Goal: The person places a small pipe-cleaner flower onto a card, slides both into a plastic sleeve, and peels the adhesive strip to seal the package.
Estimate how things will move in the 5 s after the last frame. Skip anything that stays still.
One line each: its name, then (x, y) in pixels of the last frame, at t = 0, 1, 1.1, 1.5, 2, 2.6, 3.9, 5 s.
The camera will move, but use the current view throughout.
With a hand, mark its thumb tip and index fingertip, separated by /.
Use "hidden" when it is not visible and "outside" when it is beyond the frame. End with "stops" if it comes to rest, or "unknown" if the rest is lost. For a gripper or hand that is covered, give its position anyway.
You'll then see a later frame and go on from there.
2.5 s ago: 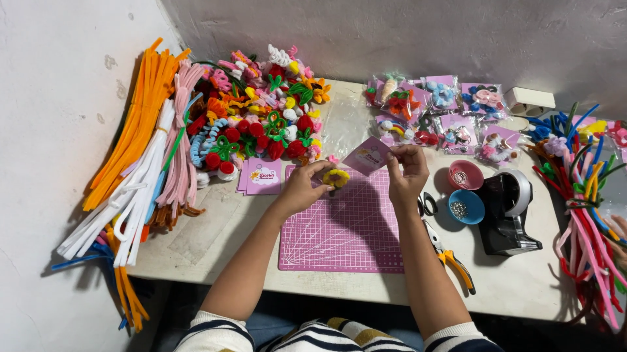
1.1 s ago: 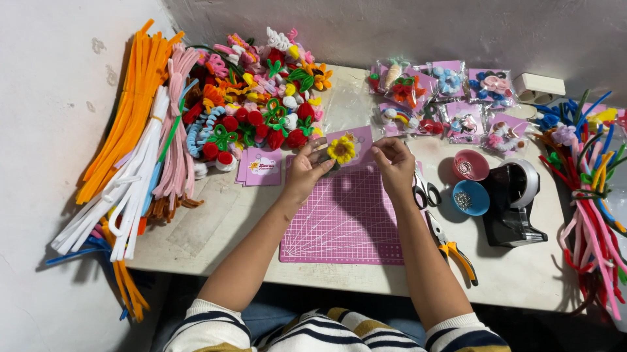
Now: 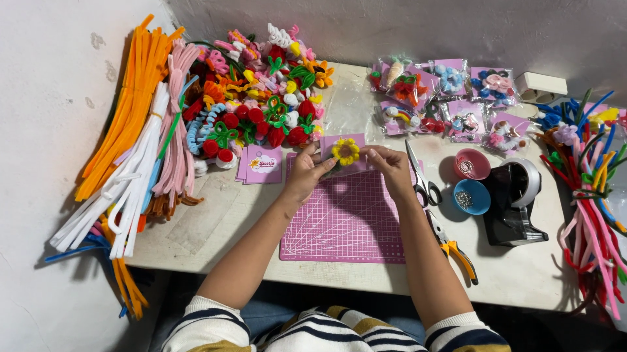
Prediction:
yellow pipe-cleaner flower: (345, 153) (352, 161) (351, 162) (359, 154) (362, 145) (354, 152) (351, 157) (337, 140)
pink backing card: (345, 154) (350, 161) (350, 162) (347, 160) (345, 152) (342, 154) (345, 159) (336, 141)
clear plastic sleeve: (348, 154) (354, 163) (354, 163) (354, 161) (352, 154) (350, 156) (350, 161) (337, 144)
left hand: (336, 158)/(331, 141) (335, 161)/(331, 149) (330, 153)/(331, 148) (322, 155)/(323, 151) (337, 161)/(329, 146) (336, 159)/(327, 145) (333, 152)/(332, 148) (327, 153)/(321, 147)
right hand: (364, 148)/(360, 157) (362, 161)/(365, 155) (361, 162)/(365, 156) (371, 152)/(376, 151) (372, 147)/(378, 152) (367, 153)/(371, 147) (363, 155)/(366, 154) (362, 151)/(363, 144)

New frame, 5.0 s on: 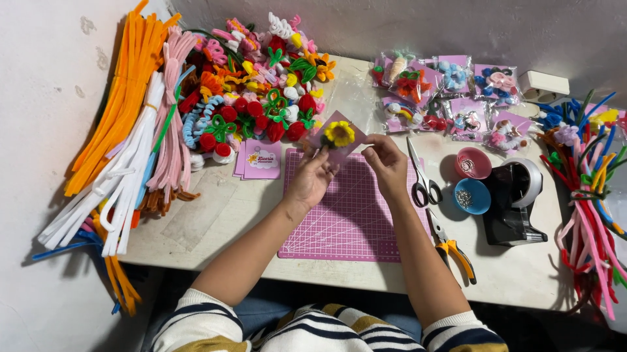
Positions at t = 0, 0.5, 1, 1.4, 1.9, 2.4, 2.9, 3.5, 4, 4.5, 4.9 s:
yellow pipe-cleaner flower: (339, 135) (363, 145) (338, 163) (337, 162) (337, 162) (336, 163) (336, 161) (339, 161) (341, 155) (344, 153) (345, 158)
pink backing card: (338, 137) (360, 149) (337, 169) (336, 168) (336, 168) (335, 169) (335, 166) (339, 163) (342, 156) (344, 152) (342, 148)
clear plastic sleeve: (338, 140) (359, 153) (337, 172) (336, 171) (336, 171) (335, 172) (335, 169) (339, 165) (342, 157) (344, 153) (342, 149)
left hand: (328, 148)/(322, 142) (344, 157)/(339, 146) (334, 143)/(340, 137) (334, 144)/(339, 140) (328, 141)/(334, 137) (328, 142)/(334, 136) (328, 140)/(335, 134) (334, 144)/(335, 144) (332, 147)/(332, 143) (333, 147)/(335, 146) (330, 147)/(327, 151)
right hand: (364, 147)/(365, 141) (386, 138)/(382, 142) (353, 155)/(353, 159) (351, 152)/(349, 150) (357, 167)/(353, 147) (355, 175)/(353, 151) (356, 158)/(354, 143) (358, 149)/(357, 145) (365, 148)/(362, 147) (366, 146)/(361, 148) (364, 147)/(363, 153)

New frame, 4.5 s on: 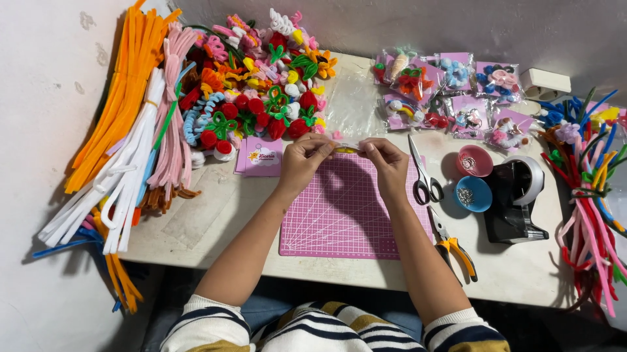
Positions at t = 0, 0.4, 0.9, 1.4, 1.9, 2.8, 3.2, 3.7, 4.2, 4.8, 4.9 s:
pink backing card: (345, 150) (343, 145) (343, 146) (341, 149) (344, 162) (354, 153) (340, 148) (341, 143) (351, 159) stops
clear plastic sleeve: (345, 151) (343, 146) (343, 148) (341, 151) (342, 168) (354, 158) (340, 156) (340, 151) (351, 161) (350, 155) (353, 158)
left hand: (334, 144)/(335, 143) (331, 145)/(328, 149) (327, 150)/(318, 138) (322, 146)/(327, 132) (337, 147)/(343, 134) (339, 149)/(328, 133) (324, 140)/(340, 135) (343, 150)/(345, 139) (349, 163)/(350, 142) (344, 161)/(345, 148) (345, 166)/(354, 156)
right hand: (367, 143)/(362, 146) (365, 144)/(364, 150) (364, 157)/(365, 145) (350, 157)/(349, 148) (360, 152)/(357, 151) (370, 146)/(367, 152) (340, 172)/(335, 153) (344, 171)/(338, 156) (368, 146)/(363, 146) (388, 140)/(383, 136) (400, 138)/(395, 134)

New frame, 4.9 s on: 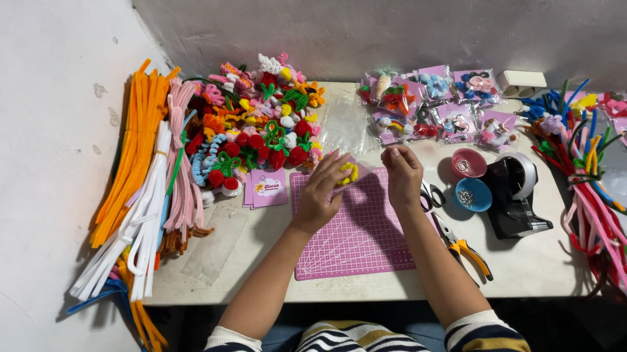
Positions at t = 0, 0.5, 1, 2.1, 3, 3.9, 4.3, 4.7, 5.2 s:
yellow pipe-cleaner flower: (348, 174) (366, 182) (360, 175) (352, 173) (349, 168) stops
left hand: (346, 183)/(353, 173) (357, 186)/(368, 179) (345, 186)/(358, 170) (347, 185)/(352, 167) stops
right hand: (394, 150)/(389, 147) (481, 137)/(478, 136) (522, 208)/(519, 207) (541, 207)/(537, 203) (549, 224)/(574, 208) (538, 229)/(545, 221) (537, 229)/(542, 226) stops

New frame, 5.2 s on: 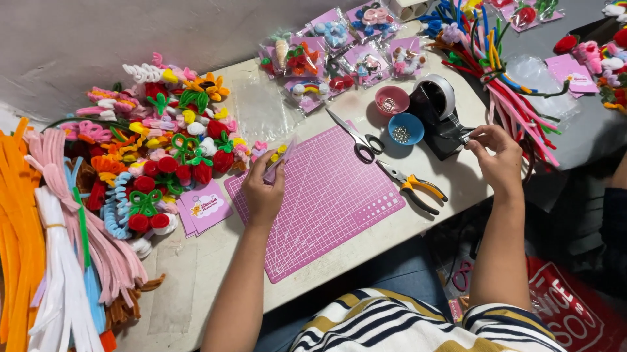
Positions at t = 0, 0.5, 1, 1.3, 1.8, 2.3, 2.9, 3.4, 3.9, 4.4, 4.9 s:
yellow pipe-cleaner flower: (278, 154) (278, 153) (278, 152) (279, 153) (279, 152) (264, 147) (268, 147) (269, 148) (272, 149) stops
piece of clear tape: hidden hidden hidden (463, 144) (463, 145) (485, 147) (288, 154) (288, 159) hidden hidden hidden
right hand: (468, 142)/(471, 136) (472, 141)/(480, 129) (472, 145)/(477, 141) (468, 143)/(475, 138) (468, 146)/(477, 139) (494, 145)/(501, 144) (289, 154)/(290, 131) (290, 159)/(296, 134) (290, 161)/(293, 134) (290, 159)/(296, 131) (287, 156)/(300, 127)

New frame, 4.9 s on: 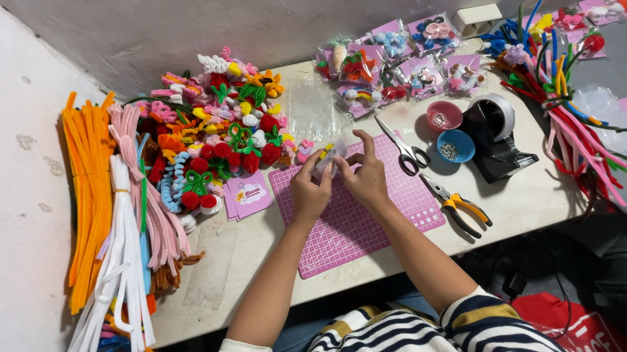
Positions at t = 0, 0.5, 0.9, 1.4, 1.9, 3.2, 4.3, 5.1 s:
yellow pipe-cleaner flower: (326, 151) (344, 140) (358, 132) (376, 121) (407, 73) (398, 76) stops
pink backing card: (330, 157) (324, 153) (318, 148) (378, 125) (407, 80) (400, 83) stops
clear plastic sleeve: (331, 156) (325, 153) (318, 148) (378, 125) (407, 80) (400, 83) stops
clear plastic sleeve: hidden hidden hidden hidden hidden hidden (313, 106) (346, 171)
left hand: (330, 172)/(326, 153) (322, 168)/(310, 148) (325, 160)/(317, 138) (363, 192)/(349, 151) (366, 196)/(353, 166) (353, 198)/(346, 165) (299, 113)/(297, 108) (337, 173)/(329, 152)
right hand: (335, 159)/(353, 132) (347, 155)/(349, 138) (318, 182)/(323, 148) (392, 137)/(398, 115) (422, 88)/(418, 73) (353, 154)/(342, 150) (350, 147)/(341, 148) (364, 127)/(339, 134)

